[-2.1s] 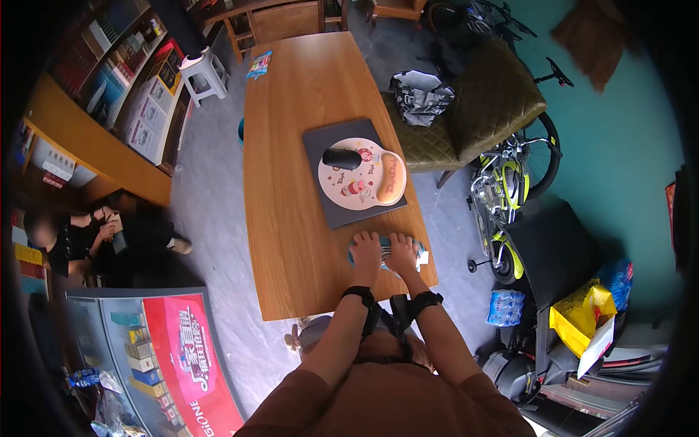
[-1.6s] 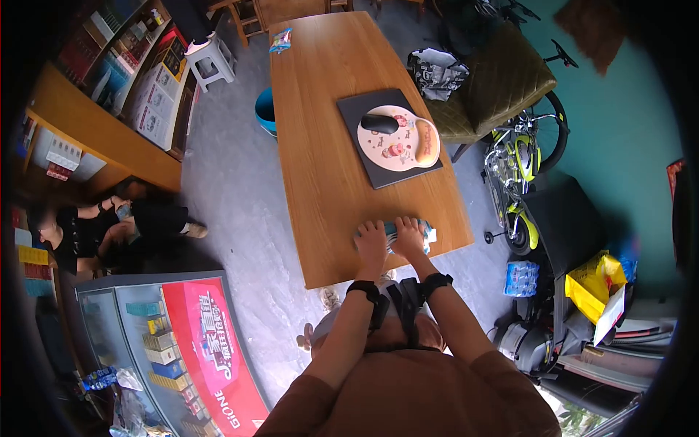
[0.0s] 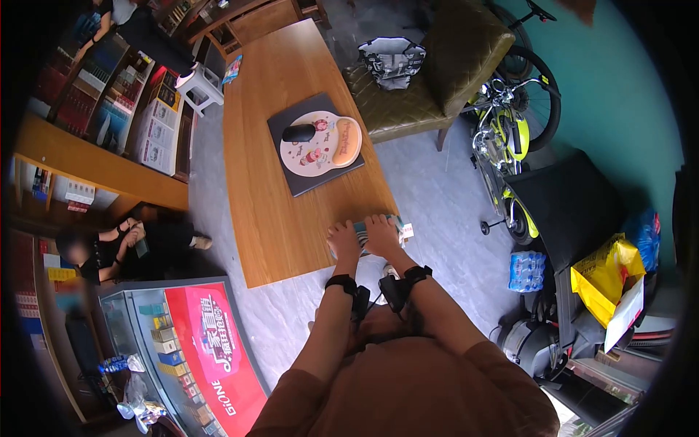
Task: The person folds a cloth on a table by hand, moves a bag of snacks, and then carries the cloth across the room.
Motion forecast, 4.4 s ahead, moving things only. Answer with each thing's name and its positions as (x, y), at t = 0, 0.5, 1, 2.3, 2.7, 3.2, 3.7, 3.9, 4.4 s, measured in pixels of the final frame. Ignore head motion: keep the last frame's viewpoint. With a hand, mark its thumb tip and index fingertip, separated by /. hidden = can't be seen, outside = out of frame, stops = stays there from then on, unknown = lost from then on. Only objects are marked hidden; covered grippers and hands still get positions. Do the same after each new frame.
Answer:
teal striped cloth: (365, 237) (353, 229) (342, 202) (336, 228) (308, 253) (273, 265) (266, 258) (263, 251) (249, 225)
left hand: (358, 242)/(347, 227) (349, 235)/(336, 220) (336, 208)/(325, 196) (329, 234)/(318, 223) (305, 262)/(290, 251) (271, 271)/(258, 262) (260, 260)/(253, 255) (255, 253)/(249, 249) (240, 223)/(237, 220)
right hand: (368, 239)/(368, 225) (355, 232)/(353, 213) (343, 203)/(339, 186) (337, 234)/(332, 214) (309, 255)/(301, 240) (274, 264)/(268, 250) (267, 260)/(261, 243) (263, 254)/(257, 239) (247, 224)/(245, 211)

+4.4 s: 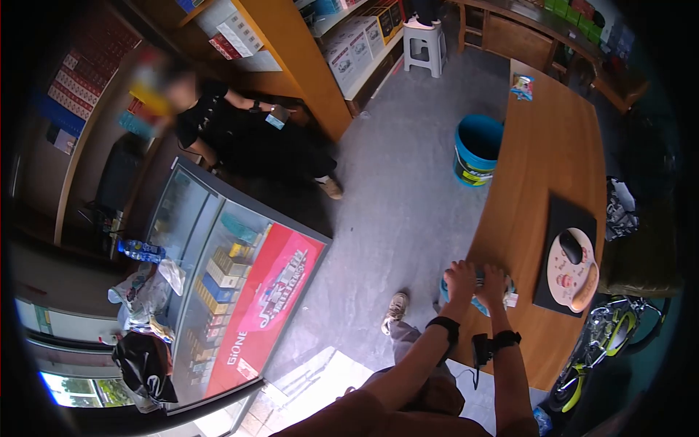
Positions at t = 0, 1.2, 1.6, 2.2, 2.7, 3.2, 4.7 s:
teal striped cloth: (477, 290) (492, 231) (498, 202) (513, 173) (541, 142) (556, 130) (579, 111)
left hand: (468, 277)/(466, 271) (481, 223)/(486, 214) (492, 191)/(495, 184) (513, 162)/(512, 159) (539, 135)/(541, 131) (553, 123)/(554, 121) (580, 106)/(580, 106)
right hand: (475, 286)/(483, 271) (492, 231)/(500, 222) (498, 198)/(507, 192) (514, 174)/(522, 168) (543, 142)/(549, 138) (558, 130)/(563, 127) (580, 108)/(585, 110)

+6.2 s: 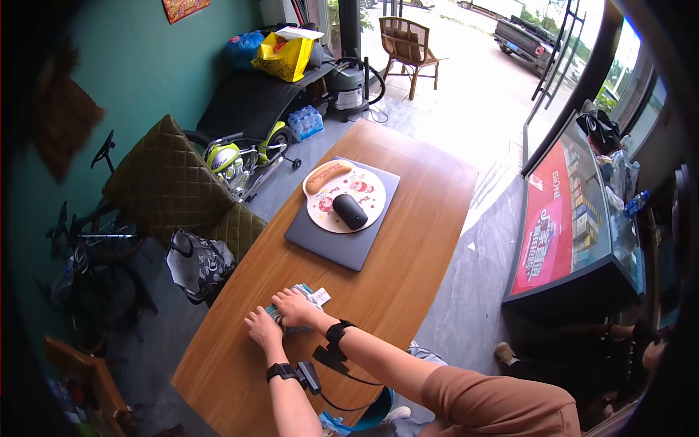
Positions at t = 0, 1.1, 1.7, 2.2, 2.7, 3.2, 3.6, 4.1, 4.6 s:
teal striped cloth: (285, 310) (374, 369) (374, 378) (375, 379) (376, 380) (373, 380) (367, 374) (347, 364) (314, 343)
left hand: (271, 324)/(260, 313) (361, 380)/(349, 374) (358, 381)/(350, 377) (360, 383)/(351, 378) (358, 382)/(351, 377) (355, 380)/(350, 377) (348, 375)/(343, 373) (328, 363)/(323, 361) (299, 349)/(296, 349)
right hand: (285, 320)/(277, 304) (376, 381)/(365, 365) (379, 380)/(367, 371) (379, 380)/(367, 370) (378, 379)/(367, 370) (374, 378)/(367, 369) (367, 373)/(359, 364) (345, 362)/(335, 351) (311, 341)/(300, 331)

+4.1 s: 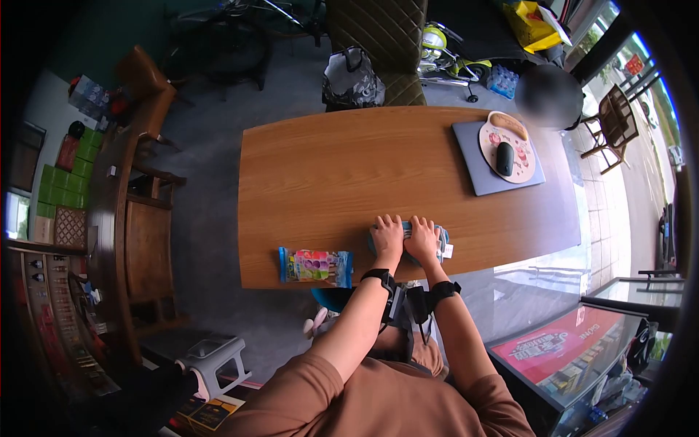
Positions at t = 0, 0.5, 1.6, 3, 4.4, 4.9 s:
teal striped cloth: (406, 240) (401, 207) (462, 241) (447, 236) (210, 274) (166, 190)
left hand: (394, 226)/(393, 221) (387, 197)/(385, 195) (452, 273)/(444, 250) (307, 431)/(313, 429) (177, 339)/(181, 340) (145, 282)/(149, 283)
right hand: (409, 237)/(412, 223) (404, 199)/(404, 186) (461, 273)/(458, 247) (397, 281)/(409, 284) (179, 272)/(188, 274) (143, 191)/(156, 180)

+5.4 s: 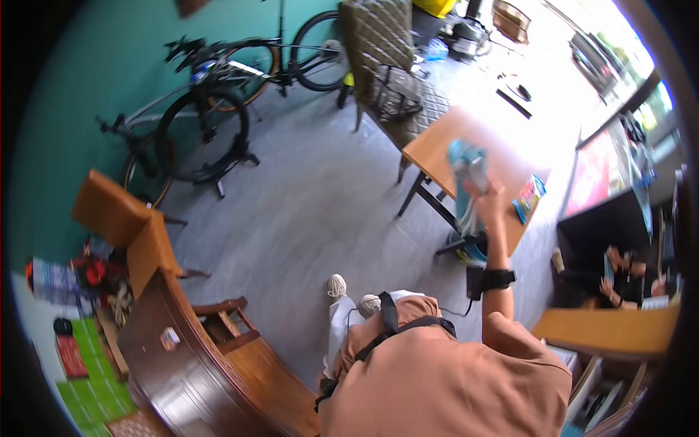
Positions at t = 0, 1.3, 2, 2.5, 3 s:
teal striped cloth: (469, 184) (488, 164) stops
left hand: (328, 366)/(329, 368) (276, 264)/(273, 264) (253, 237)/(248, 237) (271, 181)/(270, 166) (212, 195)/(219, 174)
right hand: (466, 185)/(476, 168) (439, 305)/(437, 308) (421, 362)/(420, 367) (426, 332)/(426, 333) (437, 346)/(444, 342)

